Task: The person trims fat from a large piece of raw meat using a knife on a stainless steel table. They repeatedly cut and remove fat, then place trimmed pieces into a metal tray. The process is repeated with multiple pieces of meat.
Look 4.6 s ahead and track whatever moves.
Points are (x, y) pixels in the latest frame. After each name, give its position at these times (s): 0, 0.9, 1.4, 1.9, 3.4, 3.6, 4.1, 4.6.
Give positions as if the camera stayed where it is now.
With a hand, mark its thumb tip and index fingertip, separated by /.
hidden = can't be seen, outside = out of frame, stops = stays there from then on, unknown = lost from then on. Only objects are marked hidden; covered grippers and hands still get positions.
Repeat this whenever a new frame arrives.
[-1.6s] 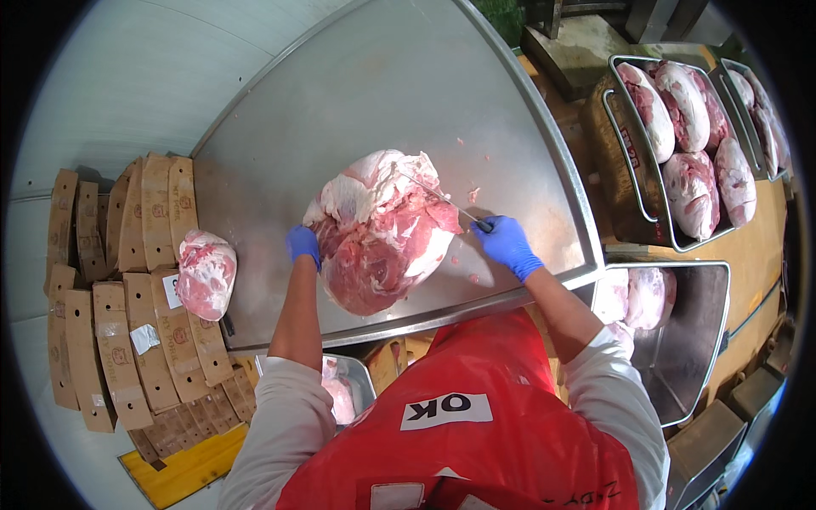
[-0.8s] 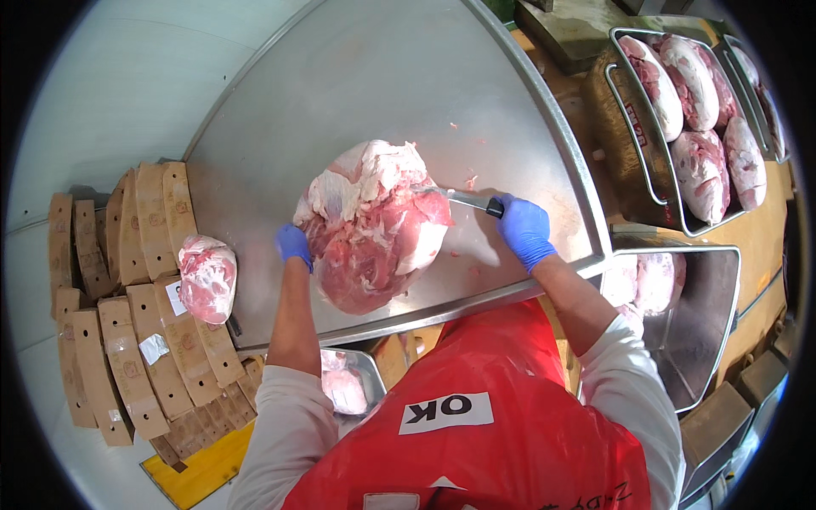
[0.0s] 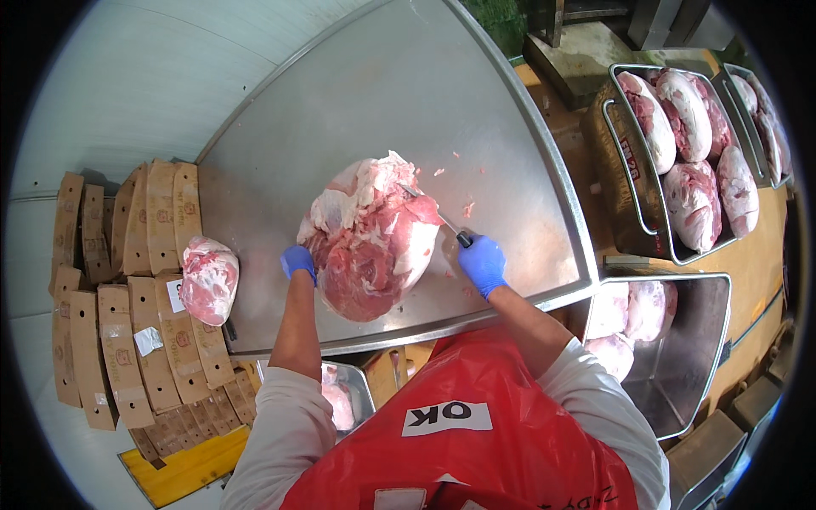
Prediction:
large piece of raw meat: (370, 235) (369, 246) (367, 247) (360, 247) (382, 246) (382, 245) (377, 243) (372, 247)
black-handled knife: (446, 221) (489, 252) (476, 237) (465, 233) (451, 238) (477, 236) (487, 219) (480, 234)
left hand: (299, 252)/(300, 255) (294, 227)/(299, 221) (292, 234)/(296, 229) (287, 242)/(291, 237) (301, 228)/(305, 226) (300, 230)/(303, 226) (295, 237)/(298, 233) (294, 240)/(298, 235)
right hand: (466, 240)/(464, 240) (512, 265)/(522, 268) (501, 246)/(503, 249) (492, 242)/(495, 241) (481, 230)/(486, 228) (505, 236)/(510, 234) (512, 227)/(518, 228) (497, 246)/(503, 240)

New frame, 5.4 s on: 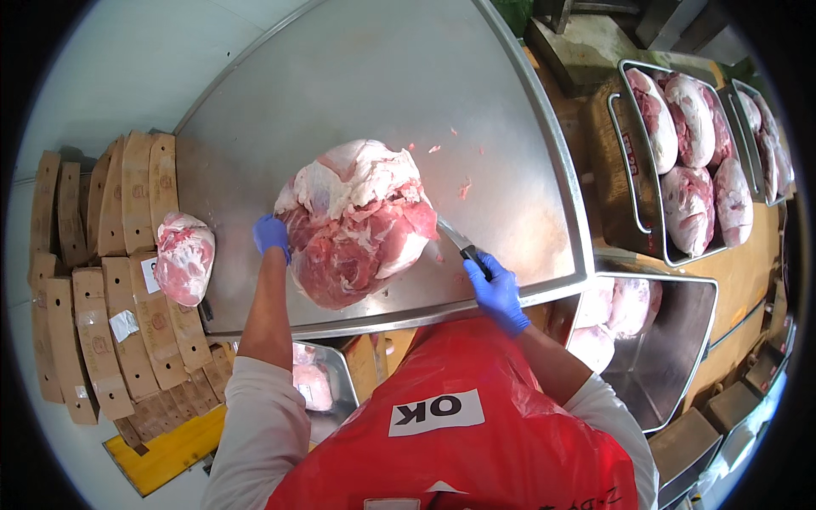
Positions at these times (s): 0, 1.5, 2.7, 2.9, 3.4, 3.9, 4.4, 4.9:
large piece of raw meat: (356, 223) (361, 221) (346, 212) (350, 210) (355, 209) (353, 212) (367, 212) (372, 210)
black-handled knife: (460, 241) (471, 210) (447, 230) (459, 222) (467, 207) (456, 228) (473, 235) (503, 240)
left hand: (274, 220)/(277, 214) (279, 217)/(282, 214) (266, 218)/(265, 221) (267, 213)/(267, 215) (272, 208)/(271, 209) (271, 213)/(272, 214) (282, 201)/(281, 203) (286, 195)/(284, 199)
right hand: (468, 264)/(475, 255) (486, 226)/(497, 217) (457, 239)/(462, 245) (471, 237)/(481, 231) (479, 224)/(485, 215) (463, 237)/(464, 248) (486, 259)/(496, 247) (532, 272)/(536, 247)

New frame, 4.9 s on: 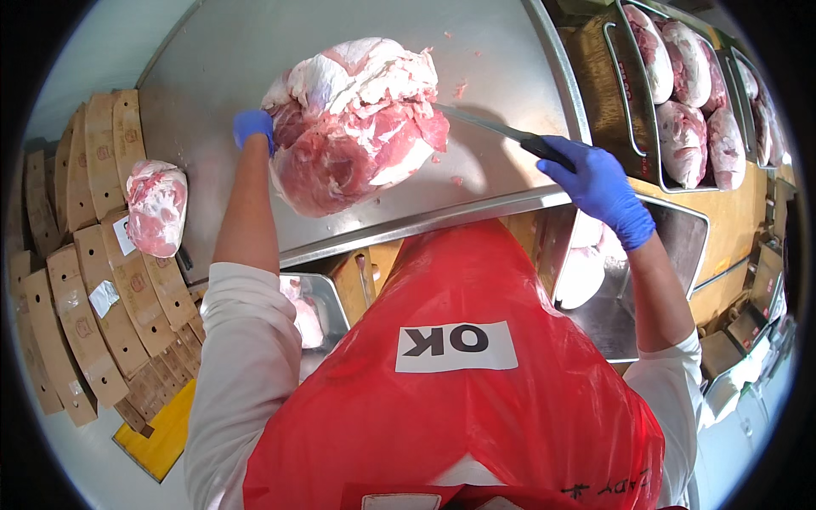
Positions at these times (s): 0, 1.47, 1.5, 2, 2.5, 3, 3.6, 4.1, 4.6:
large piece of raw meat: (353, 124) (373, 120) (372, 120) (364, 125) (338, 115) (339, 133) (350, 133) (361, 139) (350, 136)
black-handled knife: (513, 133) (453, 121) (454, 122) (455, 137) (462, 125) (484, 128) (458, 117) (448, 102) (388, 88)
left hand: (259, 118)/(257, 123) (272, 106)/(273, 104) (274, 106)/(275, 104) (263, 111)/(266, 104) (248, 119)/(253, 117) (251, 137)/(254, 139) (267, 108)/(267, 108) (308, 90)/(299, 87) (307, 107)/(279, 107)
right hand: (546, 166)/(546, 142) (496, 134)/(500, 116) (497, 137)/(499, 117) (491, 167)/(497, 149) (488, 144)/(486, 135) (541, 167)/(516, 138) (506, 144)/(496, 127) (484, 116)/(491, 111) (412, 100)/(404, 86)

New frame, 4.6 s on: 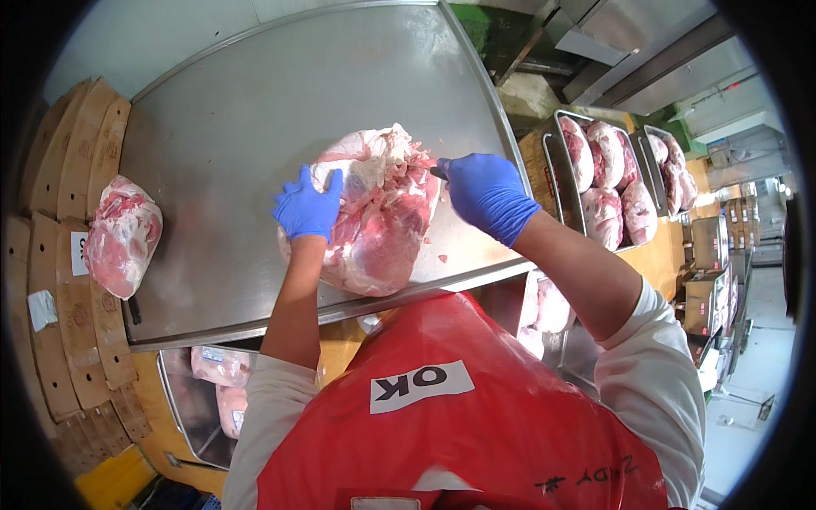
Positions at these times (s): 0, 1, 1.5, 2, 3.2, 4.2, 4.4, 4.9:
large piece of raw meat: (365, 210) (381, 199) (358, 206) (336, 207) (344, 200) (338, 208) (342, 210) (350, 211)
black-handled knife: (433, 171) (429, 171) (495, 207) (498, 228) (484, 209) (466, 230) (487, 232) (486, 212)
left hand: (336, 175)/(302, 170) (347, 197)/(319, 176) (313, 184)/(293, 162) (300, 165)/(269, 158) (305, 154)/(288, 148) (297, 161)/(276, 156) (300, 161)/(279, 154) (306, 161)/(285, 153)
right hand: (453, 182)/(442, 172) (421, 194)/(431, 176) (514, 241)/(504, 224) (522, 251)/(519, 238) (508, 224)/(496, 210) (488, 251)/(479, 236) (508, 246)/(496, 234) (513, 218)/(500, 215)

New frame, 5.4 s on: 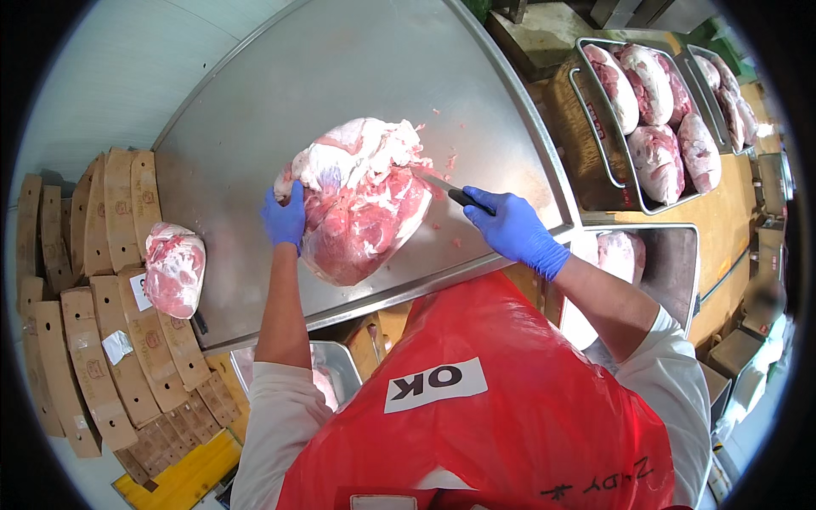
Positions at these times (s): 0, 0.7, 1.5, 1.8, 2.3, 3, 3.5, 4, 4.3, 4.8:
black-handled knife: (450, 190) (479, 212) (449, 215) (459, 224) (453, 215) (422, 205) (442, 207) (469, 186) (477, 175) (457, 145)
left hand: (300, 182)/(278, 185) (295, 186)/(285, 190) (292, 188)/(283, 190) (296, 180)/(287, 178) (298, 173)/(289, 169) (291, 176)/(281, 175) (293, 171)/(290, 171) (301, 174)/(289, 173) (305, 172)/(295, 170) (310, 170)/(288, 168)
right hand: (471, 212)/(470, 193) (525, 236)/(515, 214) (492, 232)/(478, 226) (506, 236)/(493, 231) (512, 218)/(501, 211) (463, 229)/(459, 215) (511, 239)/(497, 213) (513, 224)/(492, 195) (508, 208)/(481, 182) (424, 184)/(433, 181)

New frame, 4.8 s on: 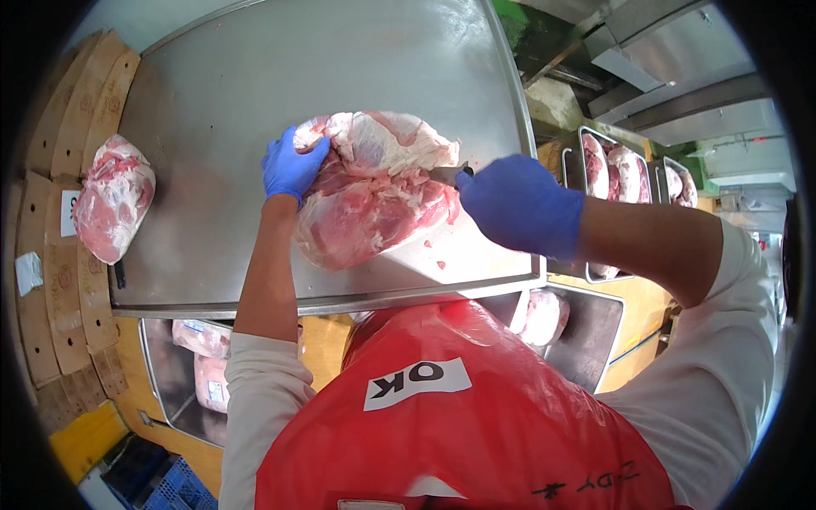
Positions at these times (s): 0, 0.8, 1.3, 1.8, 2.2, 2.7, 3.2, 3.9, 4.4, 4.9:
large piece of raw meat: (375, 186) (351, 182) (354, 190) (355, 191) (358, 191) (371, 183) (359, 187) (356, 213) (332, 210) (332, 211)
black-handled knife: (456, 175) (463, 221) (483, 228) (471, 247) (491, 224) (502, 216) (512, 207) stops
left hand: (327, 141)/(296, 130) (307, 133)/(291, 125) (319, 133)/(301, 124) (312, 143)/(292, 137) (303, 156)/(284, 152) (309, 173)/(286, 169) (291, 171)/(277, 175) (256, 179)/(278, 178) (244, 190)/(256, 183) (274, 171)/(286, 169)
right hand: (484, 203)/(488, 203) (484, 246)/(480, 225) (509, 250)/(501, 229) (498, 272)/(481, 271) (498, 260)/(506, 250) (422, 147)/(434, 117) (412, 149)/(418, 117) (429, 177)/(446, 168) (402, 184)/(406, 169) (435, 183)/(408, 197)

